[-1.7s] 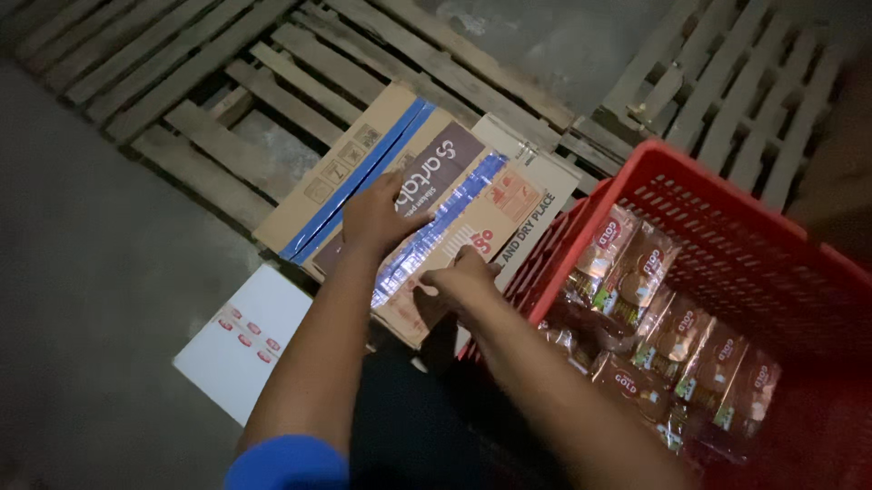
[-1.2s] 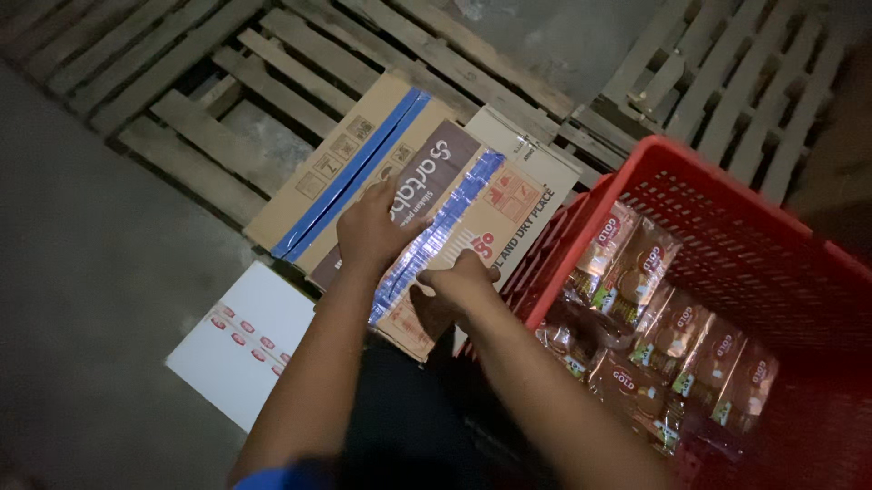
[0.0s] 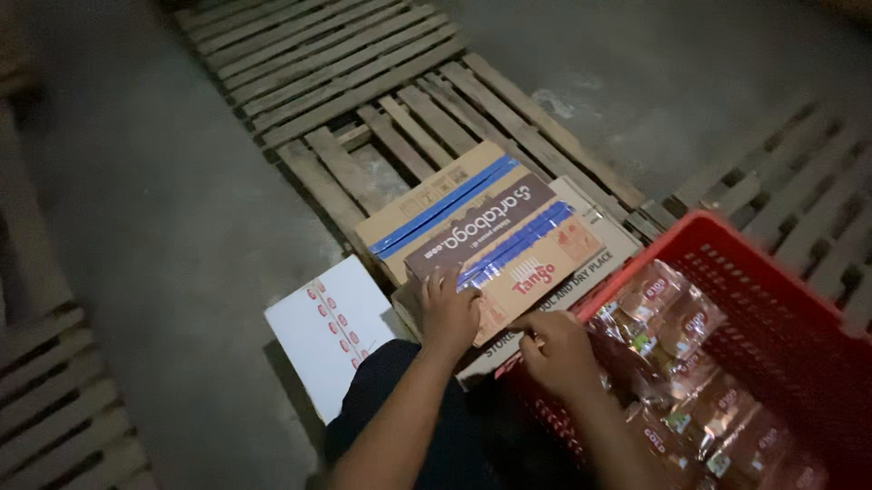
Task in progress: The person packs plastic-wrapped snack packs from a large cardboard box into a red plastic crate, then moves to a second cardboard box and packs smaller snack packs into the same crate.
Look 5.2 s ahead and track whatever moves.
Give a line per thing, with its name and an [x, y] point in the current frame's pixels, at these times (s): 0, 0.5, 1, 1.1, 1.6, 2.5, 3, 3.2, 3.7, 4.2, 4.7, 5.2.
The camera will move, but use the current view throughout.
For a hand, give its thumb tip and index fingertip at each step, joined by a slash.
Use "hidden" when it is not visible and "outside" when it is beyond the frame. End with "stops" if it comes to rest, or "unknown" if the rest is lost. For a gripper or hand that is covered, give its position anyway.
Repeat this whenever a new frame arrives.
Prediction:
left hand: [476, 304]/[475, 295] [464, 298]/[463, 288] [467, 297]/[457, 285] [467, 296]/[460, 287] [472, 295]/[460, 280] [442, 243]/[437, 237] [481, 283]/[468, 277] [478, 291]/[480, 281] [515, 337]/[514, 319] [502, 323]/[484, 275] [477, 319]/[484, 271] [479, 343]/[486, 291]
right hand: [523, 338]/[512, 329] [522, 336]/[511, 331] [522, 333]/[513, 327] [521, 334]/[513, 328] [523, 335]/[512, 331] [528, 336]/[515, 330] [552, 346]/[540, 330] [607, 434]/[593, 408] outside/[658, 478] [614, 460]/[611, 429] [486, 328]/[482, 322] [499, 345]/[493, 340]

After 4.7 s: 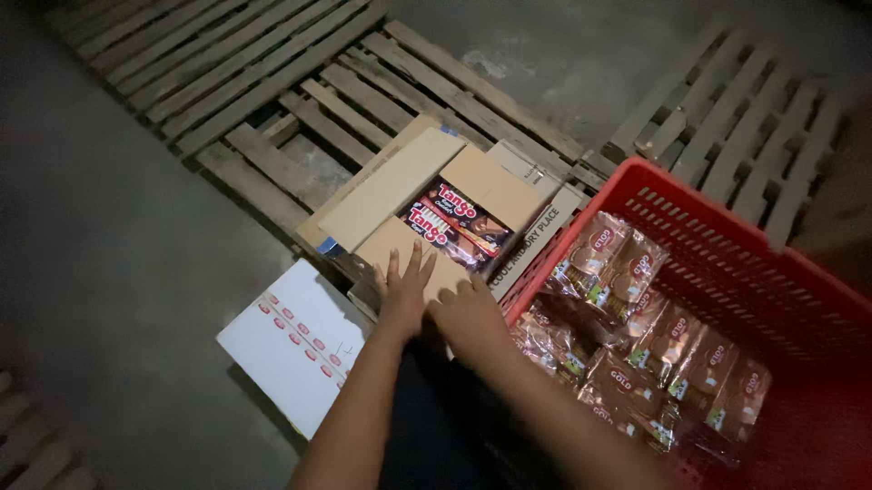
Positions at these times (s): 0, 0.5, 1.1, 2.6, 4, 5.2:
Tango cardboard box with blue tape: [443, 229] [441, 234] [432, 223] [437, 227] [421, 249] [440, 245]
left hand: [433, 305]/[433, 255] [438, 329]/[438, 275] [405, 312]/[420, 256] [441, 295]/[428, 258] [404, 291]/[396, 293] [414, 300]/[388, 282]
right hand: [442, 314]/[437, 308] [456, 329]/[451, 325] [425, 306]/[419, 290] [456, 319]/[462, 298] [544, 364]/[528, 355] [541, 364]/[525, 358]

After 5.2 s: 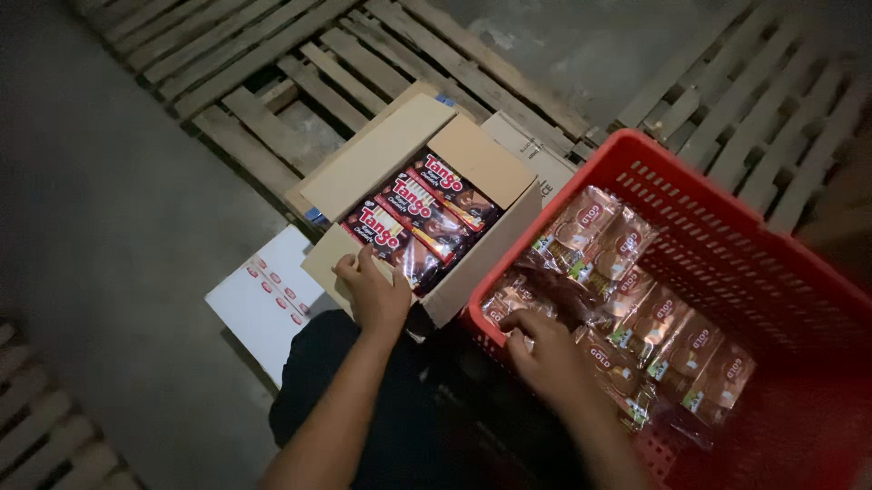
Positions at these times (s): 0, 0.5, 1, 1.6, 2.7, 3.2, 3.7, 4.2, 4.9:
dark Tango wafer pack: [392, 245] [392, 245] [392, 245] [392, 245] [392, 245] [392, 245] [392, 245] [392, 245] [393, 264]
left hand: [396, 269]/[371, 250] [391, 289]/[367, 264] [417, 262]/[410, 252] [452, 149]/[461, 155] [706, 313]/[701, 290] outside outside [379, 261]/[374, 249] [414, 288]/[404, 238]
right hand: [515, 335]/[501, 329] [519, 344]/[509, 340] [523, 329]/[510, 335] [513, 342]/[505, 344] [507, 329]/[497, 323] [557, 385]/[556, 379] [616, 418]/[601, 402] [618, 412]/[610, 405] [621, 412]/[611, 405]

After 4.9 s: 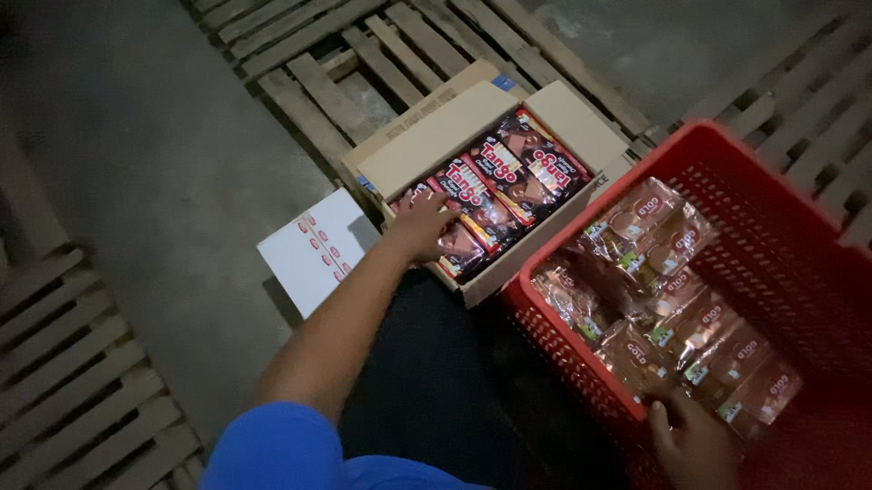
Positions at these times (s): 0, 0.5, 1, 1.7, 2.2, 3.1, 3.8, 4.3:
dark Tango wafer pack: [446, 231] [444, 232] [445, 236] [444, 231] [470, 218] [565, 301] [746, 459] [773, 320]
left hand: [464, 257]/[458, 208] [438, 256]/[459, 212] [459, 259]/[463, 221] [440, 243]/[459, 224] [449, 233]/[471, 187] [493, 327]/[531, 262] [627, 303]/[651, 254] [606, 225]/[590, 200]
right hand: [657, 406]/[647, 399] [658, 407]/[648, 398] [658, 406]/[645, 399] [657, 405]/[642, 396] [658, 404]/[642, 397] [626, 426]/[685, 366] outside/[795, 476] [751, 329]/[744, 347]

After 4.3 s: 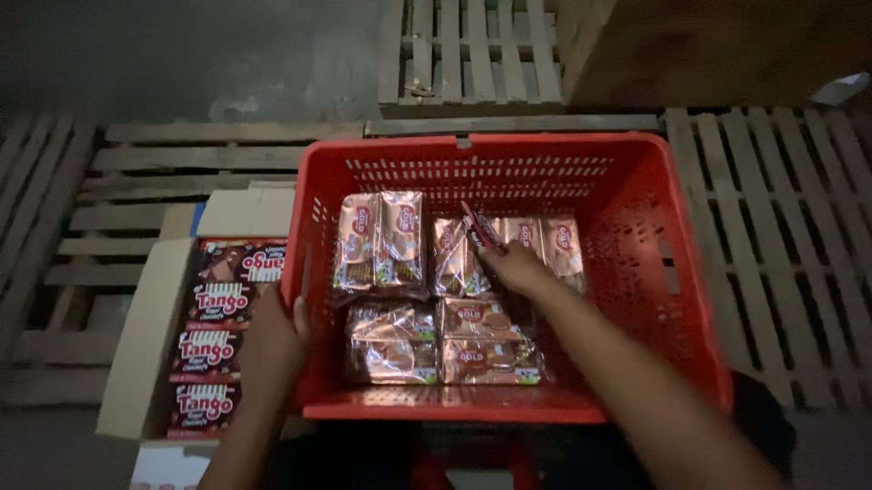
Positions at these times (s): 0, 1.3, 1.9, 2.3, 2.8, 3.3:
dark Tango wafer pack: [482, 231] [445, 242] [444, 242] [442, 241] [442, 242] [417, 255]
left hand: [300, 298]/[279, 285] [312, 296]/[292, 299] [311, 298]/[290, 300] [311, 296]/[288, 296] [311, 296]/[279, 286] [288, 299]/[287, 301]
right hand: [473, 254]/[495, 258] [457, 292]/[438, 252] [440, 281]/[438, 243] [438, 284]/[436, 245] [437, 292]/[433, 253] [437, 363]/[421, 332]

